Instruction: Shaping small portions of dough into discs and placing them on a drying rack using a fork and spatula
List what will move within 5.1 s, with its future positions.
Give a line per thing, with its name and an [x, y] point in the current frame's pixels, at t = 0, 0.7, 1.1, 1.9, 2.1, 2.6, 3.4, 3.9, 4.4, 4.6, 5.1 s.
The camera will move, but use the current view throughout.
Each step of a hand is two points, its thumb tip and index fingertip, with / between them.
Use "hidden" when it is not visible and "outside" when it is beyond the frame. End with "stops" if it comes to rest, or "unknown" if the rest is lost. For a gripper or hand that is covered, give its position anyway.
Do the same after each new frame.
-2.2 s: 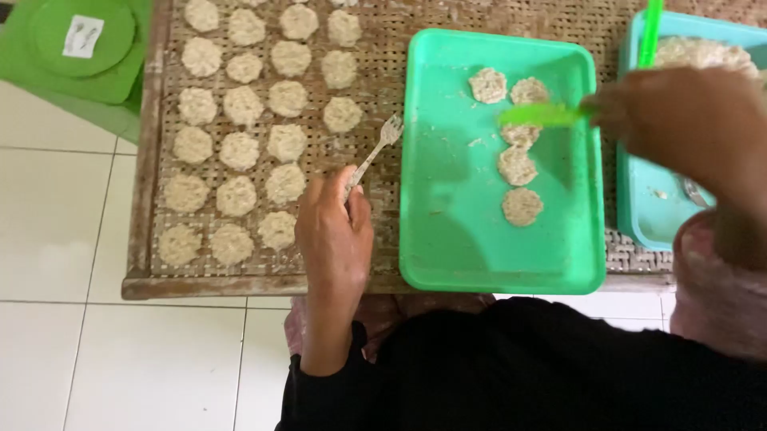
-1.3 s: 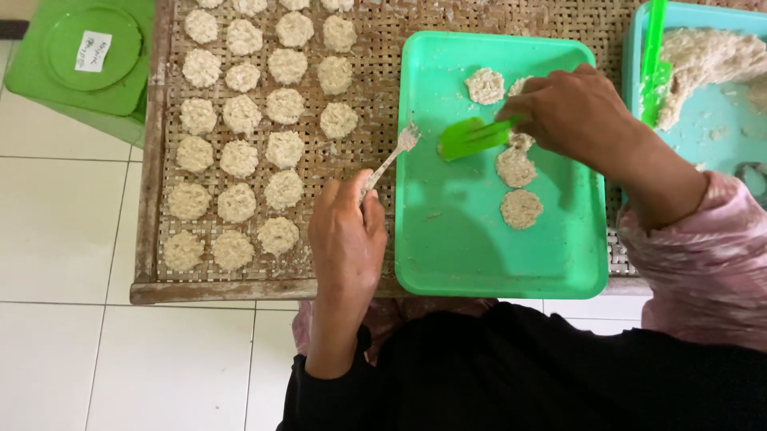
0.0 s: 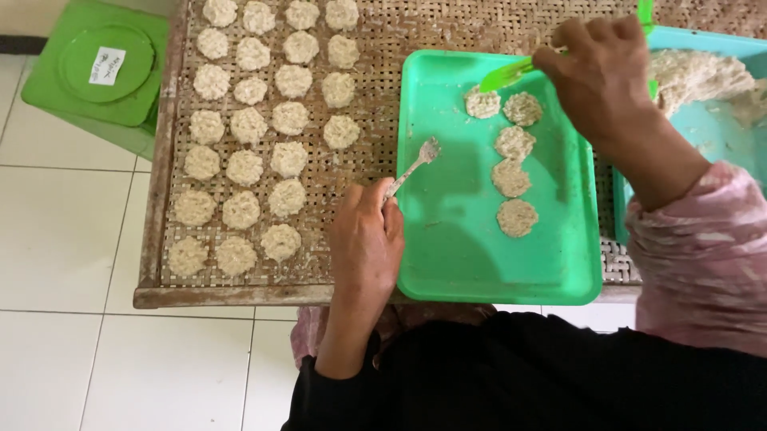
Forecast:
metal fork: [404, 176] [416, 165] [421, 162] [416, 163] [414, 162] [426, 153] [425, 122] [312, 163] [305, 217] stops
green plastic spatula: [533, 63] [554, 114] [551, 99] [531, 84] [531, 71] [552, 98] [515, 108] [445, 114] [379, 156] [371, 157] [367, 157]
dough disc: [482, 102] [482, 102] [482, 102] [482, 102] [482, 102] [482, 102] [462, 101] [372, 127] [325, 175] [323, 178] [327, 182]
left hand: [393, 206]/[390, 184] [405, 191]/[402, 171] [411, 184]/[407, 165] [406, 185]/[402, 166] [404, 185]/[400, 166] [417, 172]/[413, 154] [419, 140]/[418, 130] [303, 203]/[295, 176] [295, 241]/[293, 222] stops
right hand: [554, 54]/[541, 54] [584, 120]/[566, 105] [585, 100]/[563, 94] [539, 85]/[533, 91] [544, 62]/[533, 70] [588, 89]/[568, 86] [530, 111]/[513, 98] [467, 115]/[444, 103] [389, 153]/[395, 155] [391, 150]/[390, 153] [389, 148]/[366, 146]

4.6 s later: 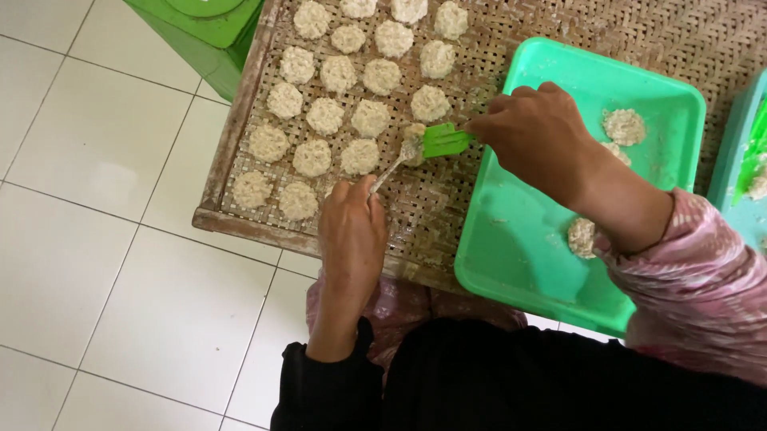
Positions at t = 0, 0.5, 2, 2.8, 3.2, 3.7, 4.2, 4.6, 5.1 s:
metal fork: [386, 176] [388, 178] [379, 160] [380, 159] [379, 152] [376, 155] [377, 163] stops
green plastic spatula: [472, 134] [470, 133] [486, 116] [500, 113] [500, 113] [502, 106] [497, 115] [511, 116] [478, 114]
dough disc: [415, 142] [415, 147] [429, 135] stops
left hand: [374, 198]/[369, 179] [375, 201]/[370, 181] [365, 184]/[364, 164] [367, 180]/[364, 163] [367, 175]/[366, 157] [360, 182]/[360, 159] [362, 186]/[361, 166] [365, 196]/[362, 176] [361, 193]/[360, 171]
right hand: [496, 132]/[493, 135] [497, 129]/[473, 121] [515, 105]/[496, 103] [526, 104]/[514, 107] [526, 108]/[508, 105] [523, 98]/[515, 99] [519, 110]/[497, 105] [535, 108]/[508, 106] [497, 102]/[488, 100]

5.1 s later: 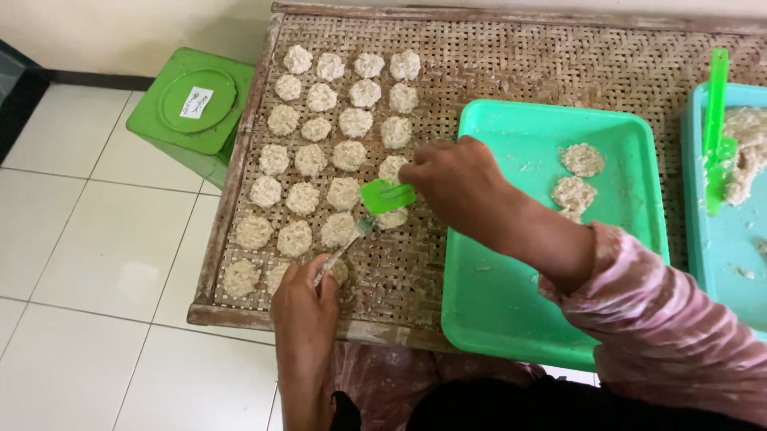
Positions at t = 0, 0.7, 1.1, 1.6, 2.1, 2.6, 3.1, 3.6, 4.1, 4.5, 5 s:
metal fork: [340, 250] [338, 251] [340, 249] [348, 241] [429, 262] [515, 297] [509, 292] [509, 291] [519, 296] [513, 293] [510, 293]
green plastic spatula: [415, 190] [442, 185] [436, 194] [431, 184] [685, 205] [709, 273] [646, 256] [669, 250] [666, 265] [657, 277] [683, 287]
left hand: [327, 279]/[325, 259] [328, 279]/[324, 256] [331, 278]/[328, 255] [338, 267]/[337, 247] [406, 298]/[409, 273] [492, 323]/[496, 301] [482, 321]/[487, 297] [484, 320]/[487, 297] [494, 323]/[498, 300] [486, 320]/[491, 296] [483, 320]/[490, 295]
right hand: [428, 177]/[420, 177] [465, 170]/[453, 171] [457, 179]/[435, 182] [447, 170]/[433, 169] [740, 217]/[711, 194] outside/[716, 258] [669, 278]/[664, 268] [688, 277]/[671, 263] [708, 283]/[685, 268] [675, 287]/[669, 272] [717, 310]/[693, 282]

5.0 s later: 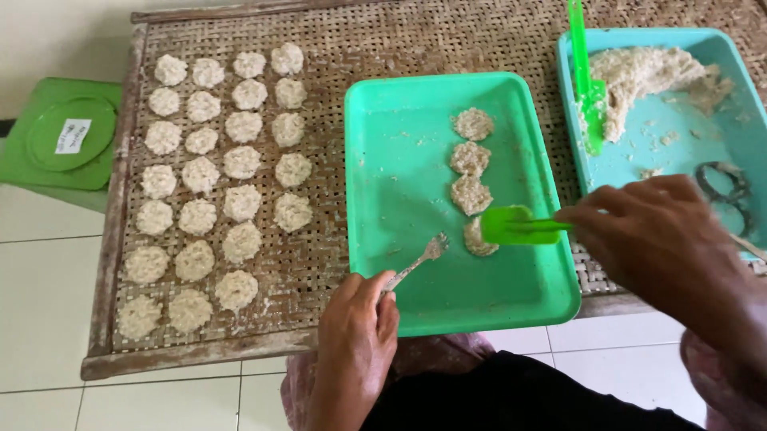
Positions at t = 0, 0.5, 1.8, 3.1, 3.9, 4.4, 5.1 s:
metal fork: [409, 269] [422, 272] [433, 229] [412, 270] [388, 209] [376, 177] [403, 118]
green plastic spatula: [551, 225] [564, 214] [566, 189] [551, 181] [546, 178] [537, 171] [511, 135]
left hand: [390, 302]/[391, 276] [405, 302]/[405, 279] [416, 257]/[416, 234] [384, 296]/[391, 273] [372, 238]/[369, 215] [364, 205]/[361, 187] [389, 139]/[387, 131]
right hand: [579, 238]/[559, 218] [595, 217]/[574, 206] [600, 195]/[586, 181] [583, 167]/[558, 168] [549, 133]/[535, 131] [523, 117]/[521, 93] [533, 144]/[517, 117]

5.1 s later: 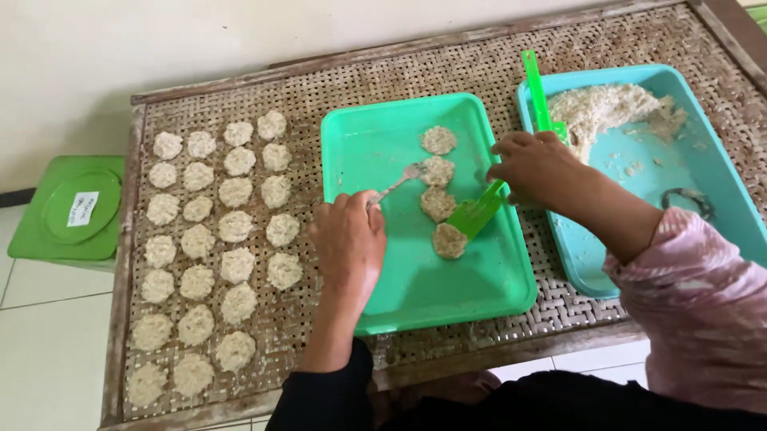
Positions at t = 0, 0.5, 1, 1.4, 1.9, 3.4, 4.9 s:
metal fork: [387, 192] [401, 228] [414, 247] [420, 252] [402, 251] [397, 260] [250, 360]
green plastic spatula: [494, 193] [485, 199] [500, 212] [512, 198] [500, 218] [501, 245] [327, 275]
dough disc: [449, 241] [449, 241] [449, 241] [449, 241] [449, 241] [439, 248] [277, 321]
left hand: [375, 213]/[374, 203] [385, 249]/[386, 234] [399, 266]/[400, 251] [404, 272]/[400, 254] [386, 268]/[387, 253] [380, 284]/[382, 265] [236, 394]/[240, 371]
right hand: [514, 202]/[496, 178] [498, 180]/[492, 189] [517, 191]/[510, 200] [547, 195]/[536, 185] [522, 219]/[517, 215] [523, 256]/[508, 236] [332, 265]/[333, 266]

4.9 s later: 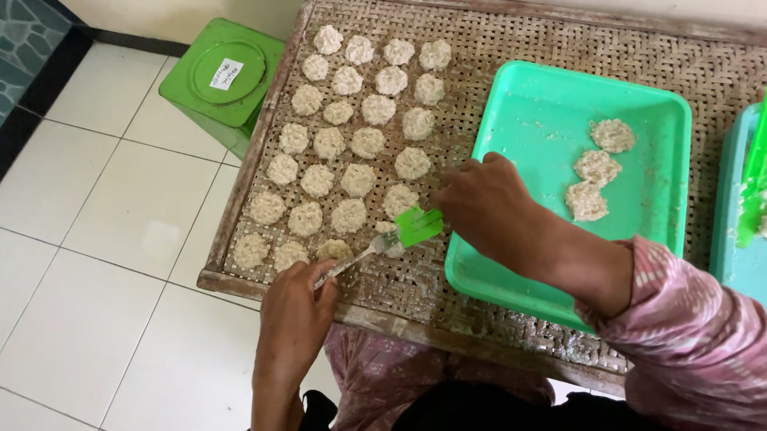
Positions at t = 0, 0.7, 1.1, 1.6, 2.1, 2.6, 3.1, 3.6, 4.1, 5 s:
metal fork: [350, 262] [333, 259] [333, 261] [339, 259] [335, 260] [333, 270] [334, 265] [334, 263] [448, 227] [517, 226]
green plastic spatula: [443, 215] [432, 213] [443, 212] [443, 220] [448, 224] [426, 214] [448, 222] [443, 219] [714, 177] [663, 181]
left hand: [331, 285]/[337, 267] [313, 288]/[321, 269] [315, 285]/[321, 262] [320, 280]/[328, 260] [314, 284]/[318, 266] [312, 296]/[318, 275] [314, 288]/[317, 269] [316, 285]/[317, 265] [424, 253]/[429, 229] [492, 244]/[498, 225]
right hand: [457, 207]/[457, 209] [450, 211]/[443, 205] [472, 211]/[460, 205] [475, 219]/[458, 213] [468, 224]/[459, 218] [452, 208]/[443, 204] [471, 219]/[450, 212] [472, 221]/[462, 217] [757, 191]/[731, 171] [703, 188]/[689, 182]

